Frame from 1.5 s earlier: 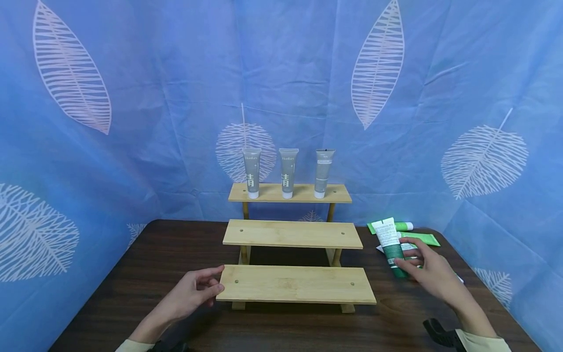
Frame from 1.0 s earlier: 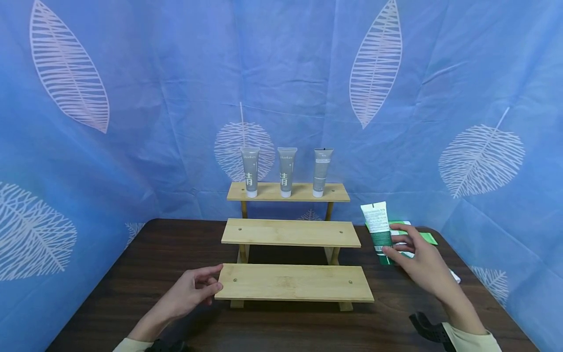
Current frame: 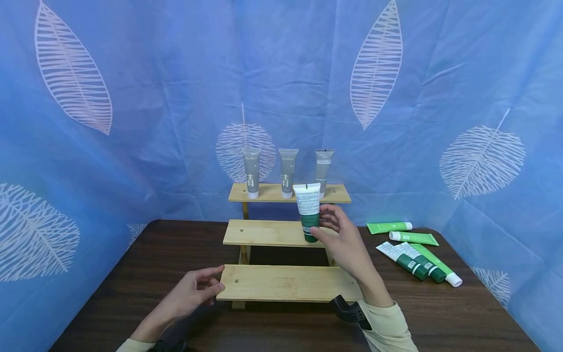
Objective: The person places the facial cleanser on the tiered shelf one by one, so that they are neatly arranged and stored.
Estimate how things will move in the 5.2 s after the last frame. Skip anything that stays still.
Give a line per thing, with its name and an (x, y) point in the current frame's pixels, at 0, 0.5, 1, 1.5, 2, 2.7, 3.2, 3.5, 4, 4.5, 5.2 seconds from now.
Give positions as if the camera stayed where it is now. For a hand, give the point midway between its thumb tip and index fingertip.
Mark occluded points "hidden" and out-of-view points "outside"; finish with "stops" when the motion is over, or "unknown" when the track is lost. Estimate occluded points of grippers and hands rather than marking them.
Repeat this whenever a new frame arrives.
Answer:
white and dark green tube: (309, 211) (271, 212) (260, 212) (253, 216) stops
right hand: (321, 218) (282, 219) (270, 218) (264, 221) (264, 221) (292, 212) (346, 208) (377, 211) (410, 225) (413, 241) (414, 256)

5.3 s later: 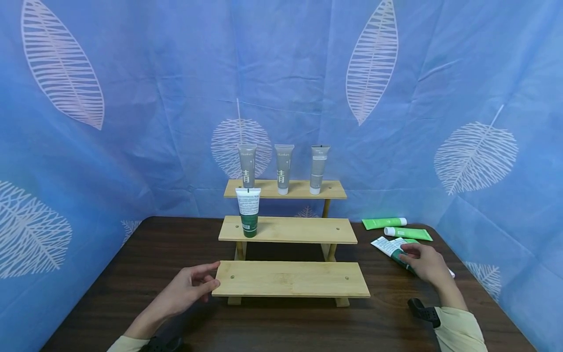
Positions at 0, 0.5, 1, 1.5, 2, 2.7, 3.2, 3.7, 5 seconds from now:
white and dark green tube: (394, 252) (394, 252) (393, 256) (393, 258) (391, 255) (391, 220) (375, 203) (338, 203) (285, 213)
right hand: (407, 252) (409, 253) (406, 256) (402, 256) (400, 255) (401, 224) (386, 210) (348, 211) (295, 222)

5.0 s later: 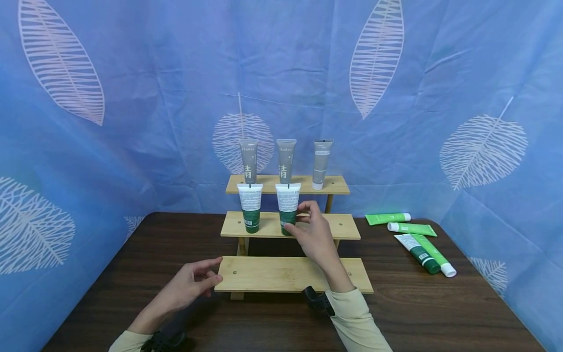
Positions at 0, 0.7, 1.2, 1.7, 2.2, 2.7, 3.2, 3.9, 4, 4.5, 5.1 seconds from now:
white and dark green tube: (418, 252) (418, 252) (418, 252) (418, 252) (418, 252) (418, 252) (418, 252) (415, 254) (415, 255) (410, 256) (402, 256)
right hand: (297, 217) (297, 218) (300, 215) (325, 209) (369, 204) (431, 218) (441, 248) (426, 255) (423, 254) (414, 254) (406, 250)

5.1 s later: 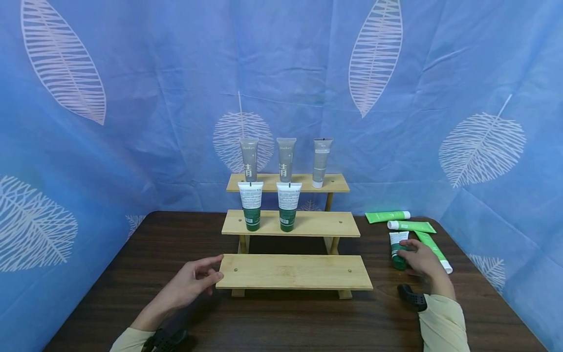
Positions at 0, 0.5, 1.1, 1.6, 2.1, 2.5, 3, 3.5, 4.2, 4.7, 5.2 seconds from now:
white and dark green tube: (399, 249) (394, 248) (386, 210) (360, 202) (340, 205) (332, 208) stops
right hand: (405, 247) (406, 244) (397, 214) (372, 207) (352, 207) (343, 210) (340, 211) (340, 211) (394, 206) (457, 225) (471, 255)

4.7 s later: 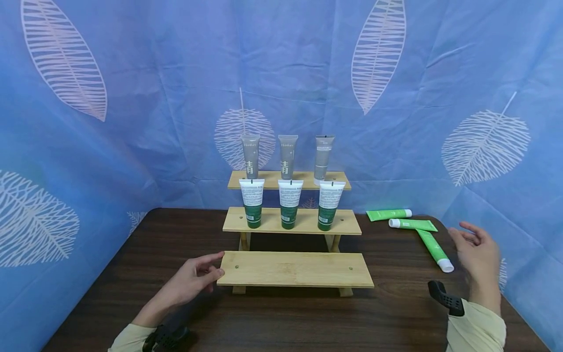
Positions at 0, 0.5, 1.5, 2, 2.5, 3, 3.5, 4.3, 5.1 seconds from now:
light green tube with white cap: (435, 249) (435, 249) (434, 249) (430, 250) (437, 228) (415, 195) (385, 181) (317, 195) (265, 234)
right hand: (459, 224) (472, 254) (452, 256) (445, 256) (452, 236) (426, 211) (396, 200) (325, 210) (270, 247)

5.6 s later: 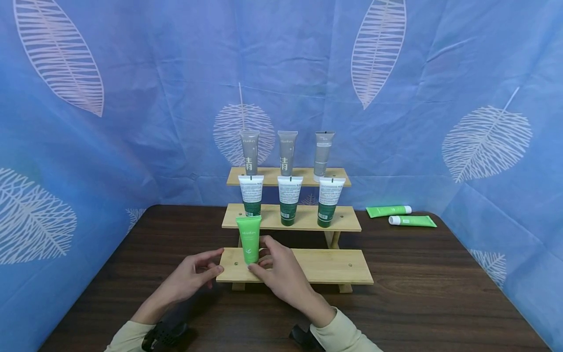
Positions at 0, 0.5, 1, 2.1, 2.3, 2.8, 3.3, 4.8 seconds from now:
light green tube with white cap: (413, 221) (413, 221) (413, 221) (413, 221) (413, 221) (413, 221) (413, 221) (417, 252)
light green tube with white cap: (389, 210) (389, 210) (389, 210) (389, 210) (389, 210) (389, 210) (383, 209) (392, 255)
right hand: (256, 254) (256, 256) (257, 256) (341, 206) (370, 203) (402, 210) (402, 214) (404, 271)

